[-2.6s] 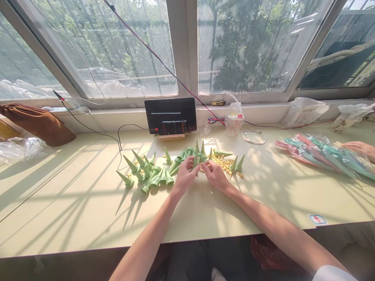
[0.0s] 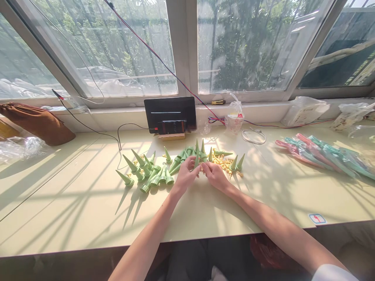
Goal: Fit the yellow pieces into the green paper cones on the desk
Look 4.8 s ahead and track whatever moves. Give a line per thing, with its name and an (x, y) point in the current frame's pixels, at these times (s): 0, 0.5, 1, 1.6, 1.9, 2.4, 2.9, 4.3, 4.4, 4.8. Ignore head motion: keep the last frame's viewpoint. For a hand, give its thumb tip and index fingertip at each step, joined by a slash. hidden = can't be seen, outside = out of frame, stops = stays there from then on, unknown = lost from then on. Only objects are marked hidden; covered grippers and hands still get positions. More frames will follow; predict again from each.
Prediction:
left hand: (204, 166)/(201, 161) (204, 165)/(202, 161) (204, 166)/(204, 165) (206, 167)/(203, 166) (205, 167)/(203, 165) (202, 164)/(201, 165) (204, 168)/(203, 166) stops
right hand: (202, 163)/(205, 174) (203, 162)/(205, 174) (202, 164)/(204, 175) (203, 163)/(203, 177) (203, 162)/(206, 174) (202, 165)/(201, 164) (204, 164)/(202, 164) (203, 164)/(205, 165) stops

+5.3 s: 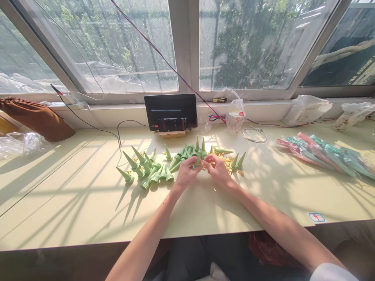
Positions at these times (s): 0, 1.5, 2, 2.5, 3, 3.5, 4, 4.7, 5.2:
green paper cone: (198, 161) (196, 160) (198, 162) (201, 170) (203, 171) (155, 170) (89, 167) (115, 167) (116, 173)
left hand: (204, 165)/(203, 166) (203, 161)/(203, 161) (204, 163)/(203, 163) (205, 167)/(206, 169) (203, 170)/(206, 171) (169, 169)/(167, 173) (109, 162)/(109, 168) (128, 166)/(125, 170) (133, 172)/(129, 176)

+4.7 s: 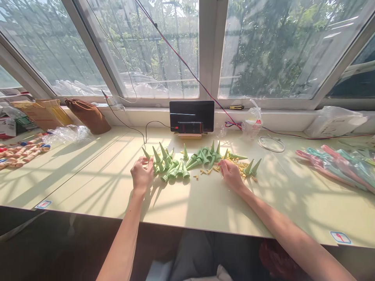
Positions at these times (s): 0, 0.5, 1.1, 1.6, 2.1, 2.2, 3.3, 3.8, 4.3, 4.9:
green paper cone: (147, 156) (148, 160) (148, 164) stops
green paper cone: (185, 153) (185, 153) (185, 153) (185, 153) (186, 151) (186, 152) (190, 141) (179, 151) (178, 154) (172, 159)
bunch of green paper cones: (177, 171) (177, 171) (177, 171) (177, 171) (177, 171) (177, 171) (179, 173) (185, 173) stops
left hand: (152, 158)/(149, 161) (156, 164)/(152, 167) (158, 165)/(148, 168) (181, 161)/(182, 156) (185, 159)/(180, 154) (185, 159)/(181, 154) (191, 162)/(191, 160) (193, 163)/(193, 163) (151, 158)/(146, 159) (159, 174)/(152, 168)
right hand: (221, 160)/(219, 169) (221, 160)/(219, 169) (220, 163)/(218, 171) (205, 167)/(202, 166) (186, 147)/(185, 144) (185, 148)/(184, 148) (190, 136)/(190, 139) (178, 148)/(179, 149) (176, 154)/(173, 146) (169, 155)/(168, 156)

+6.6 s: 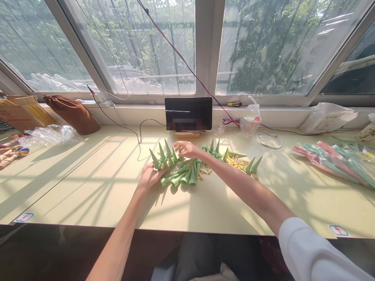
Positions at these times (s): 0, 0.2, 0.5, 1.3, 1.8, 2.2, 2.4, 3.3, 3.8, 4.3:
green paper cone: (175, 156) (174, 156) (174, 157) (175, 156) (183, 152) stops
green paper cone: (226, 155) (226, 155) (226, 155) (226, 155) (226, 155) (226, 155) (226, 155) (221, 164) (220, 162) (219, 160)
left hand: (167, 166)/(166, 169) (167, 166)/(165, 168) (167, 166)/(165, 168) (167, 172)/(161, 162) (194, 161)/(194, 163) (210, 155)/(211, 159) (211, 160)/(210, 163) (210, 165)/(212, 166) (209, 165)/(212, 165) (211, 163)/(214, 161)
right hand: (181, 156)/(174, 150) (179, 158)/(173, 149) (178, 159)/(174, 152) (177, 158)/(174, 148) (205, 150)/(202, 147) (219, 161)/(215, 161) (218, 162)/(215, 163) (223, 159)/(222, 158) (219, 164)/(219, 161) (220, 163)/(219, 160)

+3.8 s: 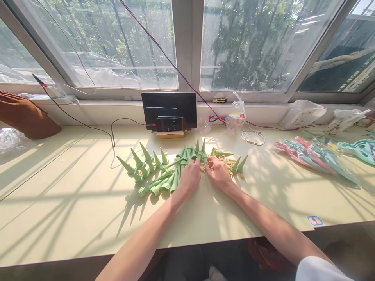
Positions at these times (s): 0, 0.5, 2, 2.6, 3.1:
green paper cone: (207, 163) (206, 162) (204, 162) (202, 161) (185, 148)
left hand: (195, 167)/(199, 167) (197, 165)/(201, 163) (201, 154)/(201, 159) (199, 153)/(198, 162) (190, 148)/(191, 157)
right hand: (206, 165)/(206, 162) (207, 165)/(206, 162) (201, 167)/(202, 163) (200, 168)/(201, 160) (203, 166)/(202, 170)

